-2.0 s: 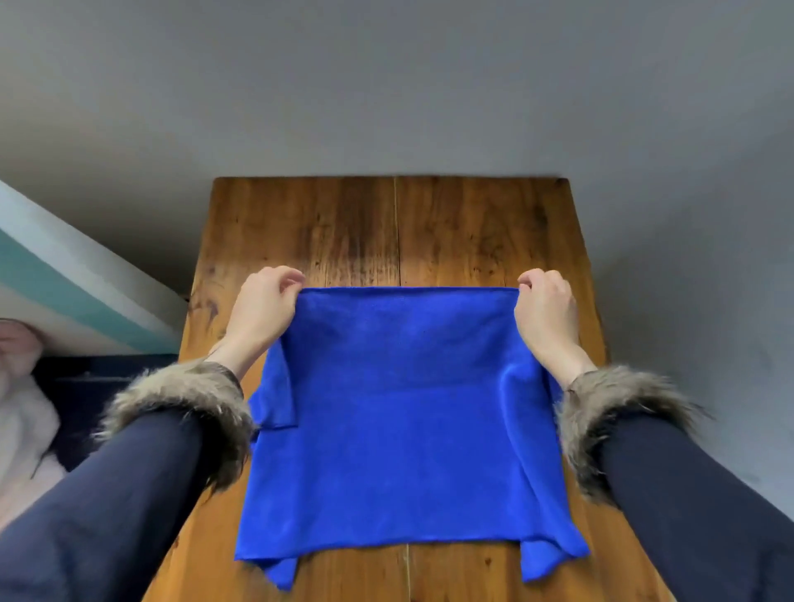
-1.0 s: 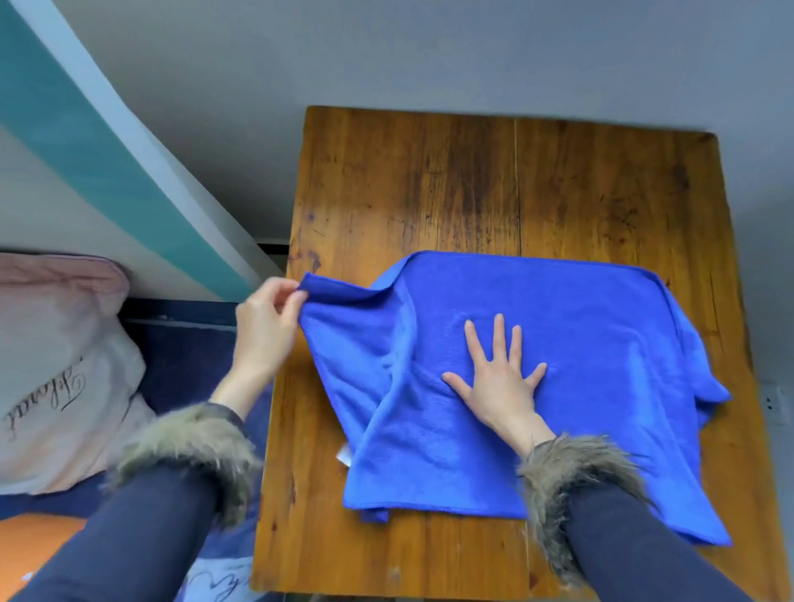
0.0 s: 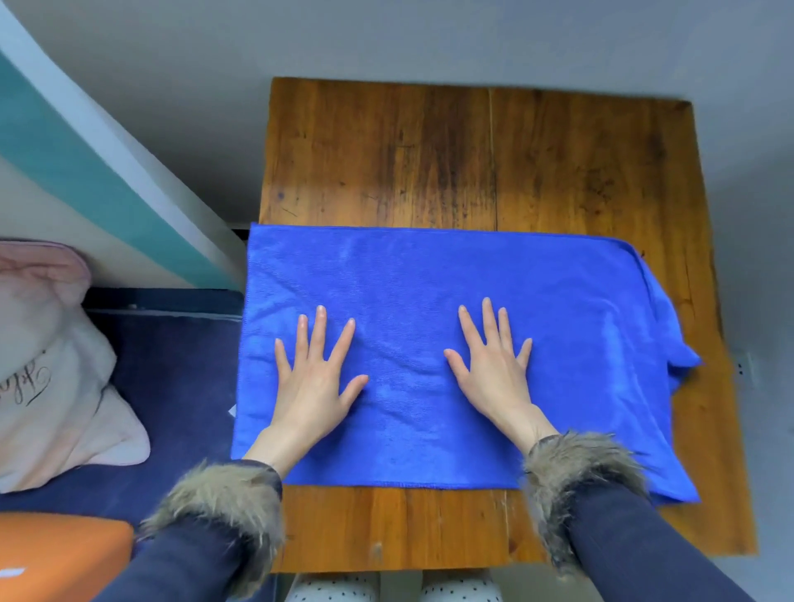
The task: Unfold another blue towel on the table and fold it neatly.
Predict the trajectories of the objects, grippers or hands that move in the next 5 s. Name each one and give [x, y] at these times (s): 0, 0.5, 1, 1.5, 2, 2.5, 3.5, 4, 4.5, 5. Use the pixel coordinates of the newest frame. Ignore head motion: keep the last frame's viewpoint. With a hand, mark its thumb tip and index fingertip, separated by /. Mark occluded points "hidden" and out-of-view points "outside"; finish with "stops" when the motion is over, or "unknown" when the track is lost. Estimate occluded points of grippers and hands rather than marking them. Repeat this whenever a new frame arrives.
bright blue towel: [447, 357] [447, 360] [472, 355] [477, 356] [500, 366] [511, 369] [514, 356] [500, 359] [435, 406] [371, 373]
left hand: [364, 372]/[347, 315] [552, 418]/[545, 358] [586, 402]/[577, 329] [586, 403]/[575, 330] [583, 402]/[575, 330] [576, 400]/[591, 352] [665, 410]/[661, 416] [623, 396]/[625, 406] [409, 439]/[401, 443] [279, 422]/[278, 427]
right hand: [448, 348]/[464, 304] [680, 366]/[694, 337] [735, 306]/[720, 304] [706, 358]/[701, 364] [740, 381]/[770, 400] [755, 424]/[754, 430] [755, 281]/[742, 276] [694, 266]/[681, 253] [459, 233]/[451, 242] [365, 267]/[367, 235]

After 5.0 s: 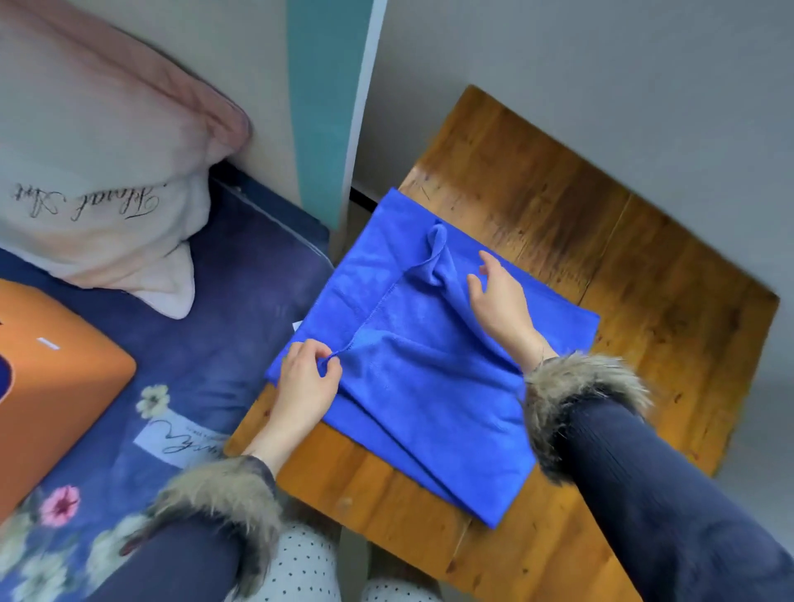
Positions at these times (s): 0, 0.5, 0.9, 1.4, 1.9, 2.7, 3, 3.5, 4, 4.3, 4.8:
bright blue towel: [428, 360] [438, 361] [456, 422] [477, 449] [507, 447] [485, 424] [486, 424] [498, 433] [540, 440] [648, 430] outside
left hand: [332, 355]/[329, 358] [360, 344]/[349, 322] [429, 322]/[435, 314] [434, 326]/[431, 325] [430, 284]/[442, 293] [435, 290]/[436, 280] [439, 293]/[438, 284] [456, 310]/[451, 300] [501, 285]/[486, 283] [605, 243]/[607, 236] outside
right hand: [472, 276]/[484, 251] [502, 330]/[511, 302] [545, 447]/[554, 451] [598, 416]/[597, 392] [648, 389]/[644, 393] [603, 346]/[599, 346] [593, 355]/[596, 351] [607, 373]/[617, 380] [710, 417]/[721, 442] outside outside

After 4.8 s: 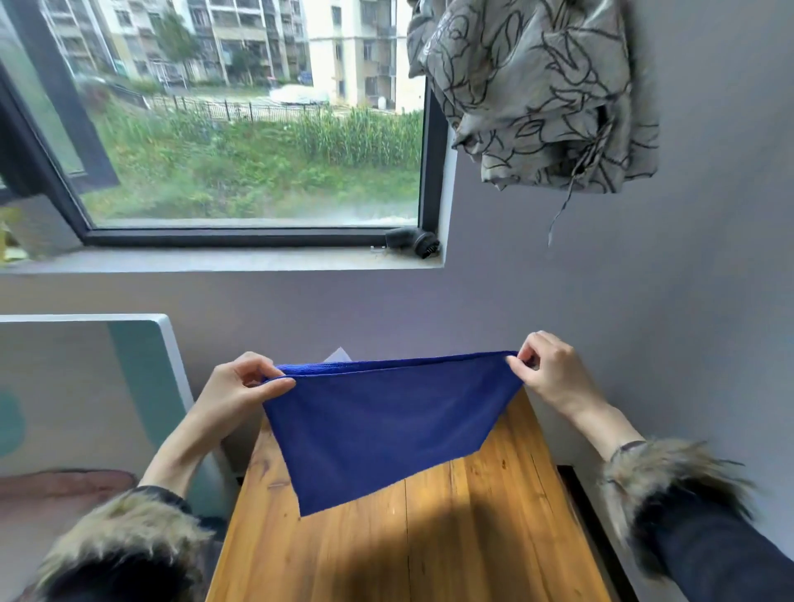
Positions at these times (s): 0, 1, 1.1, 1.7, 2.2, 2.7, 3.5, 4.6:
bright blue towel: [382, 425] [358, 411] [355, 407] [371, 429] [372, 445] [383, 496] [391, 504] [391, 500]
left hand: [290, 383]/[282, 385] [252, 332]/[248, 342] [245, 331]/[241, 340] [259, 363]/[267, 349] [279, 389]/[264, 399] [287, 415]/[255, 423] [330, 408]/[323, 414] [379, 480]/[380, 457]
right hand: [512, 363]/[527, 365] [487, 341]/[496, 353] [488, 334]/[490, 342] [495, 346]/[491, 343] [507, 376]/[500, 386] [491, 416]/[500, 430] [455, 401]/[454, 407] [411, 478]/[415, 456]

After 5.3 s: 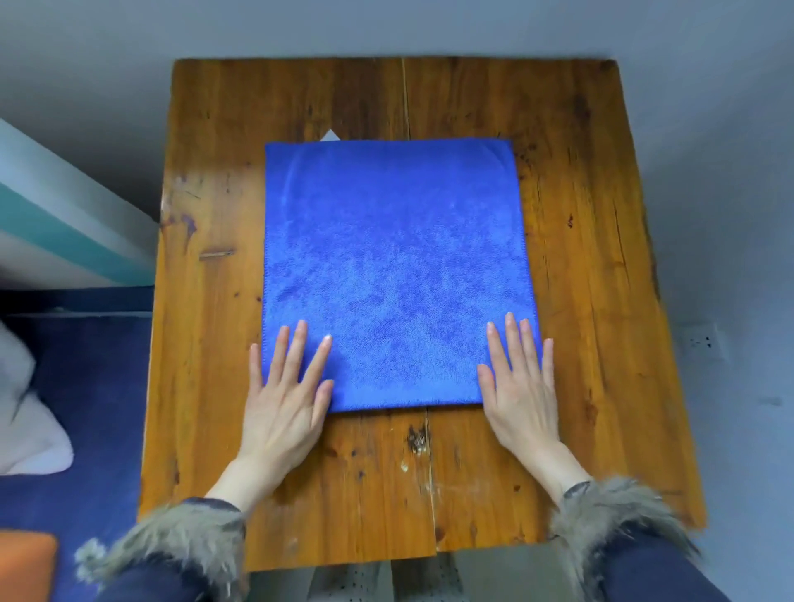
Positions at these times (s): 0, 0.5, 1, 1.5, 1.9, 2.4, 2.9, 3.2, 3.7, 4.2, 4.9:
bright blue towel: [399, 273] [399, 273] [397, 273] [400, 286] [422, 349] [428, 376] [434, 361] [424, 321] [417, 311] stops
left hand: [327, 375]/[320, 338] [304, 406]/[279, 369] [274, 396]/[266, 415] [267, 413]/[252, 420] [255, 472]/[267, 460] [255, 505]/[261, 516] [241, 396]/[251, 392] [247, 284]/[254, 281] [281, 250]/[283, 251] [401, 293]/[400, 259] [422, 347]/[416, 306]
right hand: [483, 360]/[494, 323] [503, 390]/[523, 353] [536, 374]/[539, 381] [543, 395]/[553, 385] [621, 439]/[605, 422] [636, 463]/[621, 453] [643, 355]/[634, 352] [595, 255]/[585, 255] [542, 233]/[536, 232] [461, 268]/[463, 242] [449, 330]/[451, 293]

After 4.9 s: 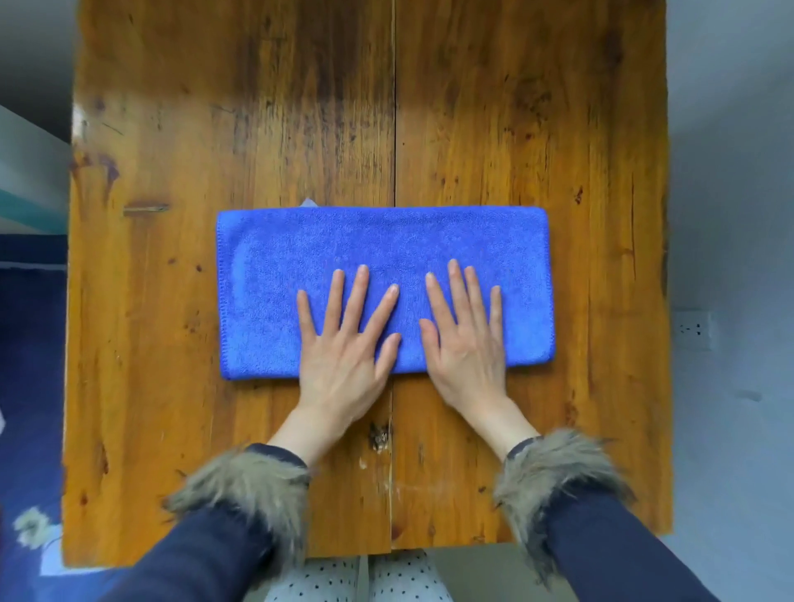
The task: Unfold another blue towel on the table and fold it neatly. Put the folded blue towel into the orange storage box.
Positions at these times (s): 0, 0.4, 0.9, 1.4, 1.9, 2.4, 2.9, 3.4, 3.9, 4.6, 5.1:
bright blue towel: [386, 292] [386, 292] [392, 290] [392, 292] [396, 300] [487, 284] [469, 289] [463, 286] [473, 290] stops
left hand: [392, 335]/[388, 286] [253, 331]/[246, 290] [239, 298]/[224, 298] [241, 302]/[230, 296] [255, 301]/[261, 261] [514, 272]/[517, 236] [546, 291]/[526, 258] [467, 303]/[455, 251] [464, 278]/[457, 233] [413, 279]/[393, 250] [416, 281]/[399, 272]
right hand: [424, 317]/[431, 273] [489, 313]/[509, 271] [364, 317]/[382, 272] [357, 322]/[382, 269] [375, 339]/[387, 271] [547, 320]/[530, 307] [562, 315]/[539, 307] [534, 305]/[535, 293] [501, 256]/[510, 214] [539, 279]/[541, 281] [524, 279]/[529, 289]

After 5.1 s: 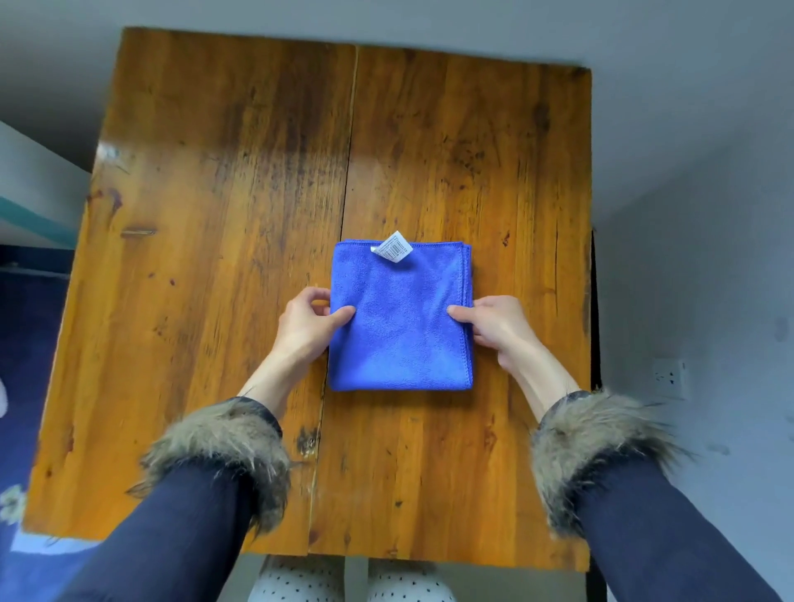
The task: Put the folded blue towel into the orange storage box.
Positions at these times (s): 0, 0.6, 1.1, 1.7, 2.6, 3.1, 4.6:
bright blue towel: [401, 317] [303, 408] outside outside outside outside outside
left hand: [351, 305]/[339, 296] [233, 411]/[227, 397] outside outside outside outside outside
right hand: [447, 309]/[453, 319] [361, 364]/[355, 348] outside outside outside outside outside

